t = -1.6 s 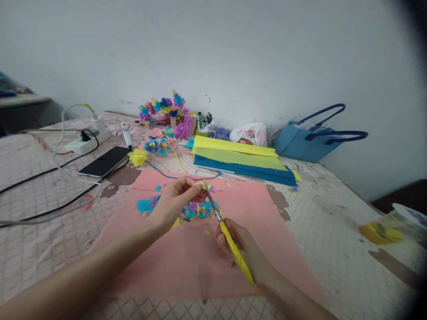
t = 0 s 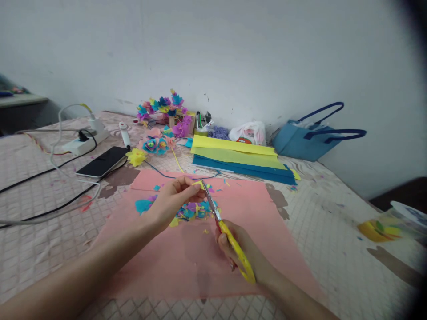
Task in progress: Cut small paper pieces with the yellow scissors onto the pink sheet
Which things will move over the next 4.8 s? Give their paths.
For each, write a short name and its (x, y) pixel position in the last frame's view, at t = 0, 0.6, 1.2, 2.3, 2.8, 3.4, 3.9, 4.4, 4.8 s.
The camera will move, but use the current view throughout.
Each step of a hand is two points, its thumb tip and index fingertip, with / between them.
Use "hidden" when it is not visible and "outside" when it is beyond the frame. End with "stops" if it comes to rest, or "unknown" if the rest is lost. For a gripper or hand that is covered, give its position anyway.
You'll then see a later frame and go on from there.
yellow-handled scissors: (223, 228) (223, 226) (240, 210) (241, 206) (242, 206) (245, 195) (237, 198) stops
small yellow paper piece: (200, 184) (201, 185) (215, 232) (220, 223) (220, 222) (222, 207) (220, 209) (218, 211) (217, 214)
left hand: (202, 185)/(198, 190) (202, 185)/(197, 190) (218, 234)/(214, 238) unknown
right hand: (213, 234)/(222, 244) (213, 234)/(222, 243) (221, 227)/(226, 223) (225, 223)/(231, 217) (225, 222)/(231, 216) (226, 204)/(234, 204) (221, 208)/(229, 206) (223, 209)/(230, 209) (222, 210)/(228, 211)

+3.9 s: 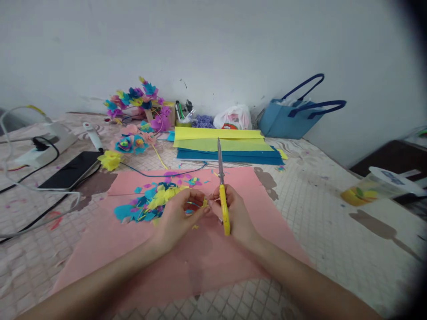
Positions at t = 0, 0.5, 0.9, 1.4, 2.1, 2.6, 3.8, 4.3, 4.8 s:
yellow-handled scissors: (222, 188) (225, 189) (222, 191) (220, 193) (222, 192) (221, 193) (215, 197) (217, 195) (219, 193)
small yellow paper piece: (206, 203) (204, 205) (203, 209) (204, 209) (203, 210) (203, 212) stops
left hand: (209, 206)/(205, 201) (199, 205)/(201, 205) (199, 213)/(205, 209) (205, 210)/(203, 212) (205, 211)/(201, 205) (207, 215)/(201, 203) (206, 218)/(202, 206) (206, 210)/(205, 208) (207, 207)/(204, 219)
right hand: (206, 202)/(215, 198) (208, 202)/(217, 201) (207, 204)/(215, 203) (206, 209)/(214, 206) (208, 205)/(215, 203) (204, 210)/(214, 205) (202, 216)/(211, 206) (203, 214)/(212, 206) (205, 211)/(214, 205)

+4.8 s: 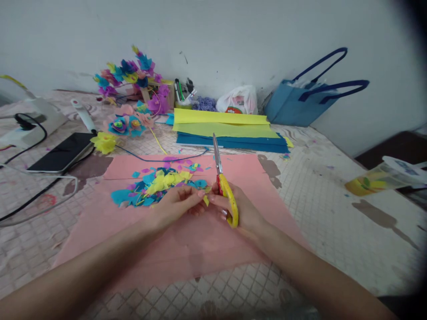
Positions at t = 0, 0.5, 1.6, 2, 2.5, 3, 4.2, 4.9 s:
yellow-handled scissors: (222, 180) (222, 180) (223, 180) (221, 181) (219, 184) (219, 183) (214, 205) (214, 204)
small yellow paper piece: (206, 200) (204, 199) (206, 200) (205, 201) (205, 203) (203, 197) (177, 178) (177, 179)
left hand: (208, 193)/(205, 205) (212, 207)/(207, 213) (210, 200)/(204, 207) (208, 200)/(203, 208) (208, 196)/(202, 206) (205, 197)/(200, 204) (182, 179)/(176, 182) (180, 180)/(175, 182)
right hand: (207, 198)/(216, 192) (207, 199)/(215, 193) (209, 189)/(217, 191) (207, 193)/(216, 194) (204, 203)/(214, 196) (207, 194)/(216, 196) (210, 217)/(220, 216) (213, 217)/(220, 215)

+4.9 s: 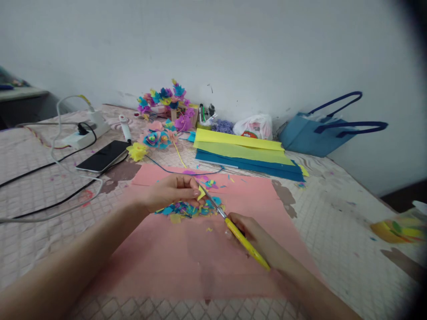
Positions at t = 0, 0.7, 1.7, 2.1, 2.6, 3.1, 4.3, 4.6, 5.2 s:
yellow-handled scissors: (230, 223) (237, 207) (241, 208) (242, 206) (244, 206) (232, 223) (230, 224) (230, 224) (238, 208)
small yellow paper piece: (202, 193) (221, 214) (223, 217) (222, 217) (215, 205) (204, 193) (202, 193) (202, 193) (218, 228)
left hand: (205, 195)/(198, 196) (215, 219)/(223, 220) (228, 222)/(219, 222) (225, 221)/(216, 223) (218, 209)/(210, 209) (208, 196)/(200, 196) (206, 196)/(199, 195) (205, 196)/(198, 194) (220, 232)/(213, 231)
right hand: (228, 236)/(235, 236) (228, 214)/(224, 226) (221, 222)/(232, 216) (224, 220)/(232, 217) (235, 211)/(237, 219) (223, 234)/(237, 237) (226, 231)/(235, 236) (226, 234)/(235, 237) (224, 229)/(228, 222)

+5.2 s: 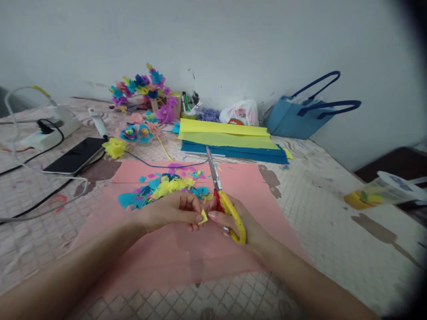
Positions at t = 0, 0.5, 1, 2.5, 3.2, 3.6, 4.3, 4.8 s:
small yellow paper piece: (204, 217) (205, 225) (208, 214) (211, 211) (210, 211) (208, 211) (209, 214) (206, 205)
left hand: (205, 220)/(199, 220) (208, 228)/(202, 227) (210, 221)/(208, 214) (205, 210)/(207, 215) (205, 210)/(208, 215) (209, 205)/(203, 211) stops
right hand: (208, 217)/(214, 210) (206, 219)/(212, 213) (210, 210)/(218, 206) (212, 207)/(219, 204) (211, 208)/(219, 205) (211, 208)/(219, 205) (208, 208)/(217, 205) (206, 213)/(214, 207)

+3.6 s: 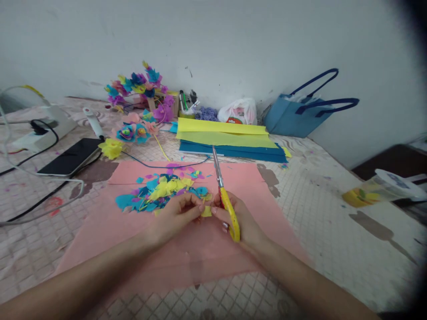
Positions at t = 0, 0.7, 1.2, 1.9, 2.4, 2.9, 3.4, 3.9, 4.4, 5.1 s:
yellow-handled scissors: (223, 193) (222, 193) (220, 194) (214, 208) (214, 213) (215, 212) stops
small yellow paper piece: (207, 212) (207, 215) (204, 206) (181, 176) stops
left hand: (208, 206)/(202, 212) (208, 208)/(202, 215) (209, 208)/(201, 214) (182, 177)/(179, 185) (182, 176)/(179, 184) (183, 176)/(182, 183) (183, 176)/(182, 183) (182, 175)/(178, 180) (183, 176)/(176, 180) (181, 178)/(173, 182)
right hand: (210, 209)/(218, 205) (206, 209)/(216, 206) (204, 214)/(213, 208) (202, 216)/(215, 222) (201, 223)/(213, 224) (207, 223)/(213, 224) (208, 222)/(215, 223) (210, 215)/(216, 223) (211, 220)/(217, 223) (207, 223)/(219, 228)

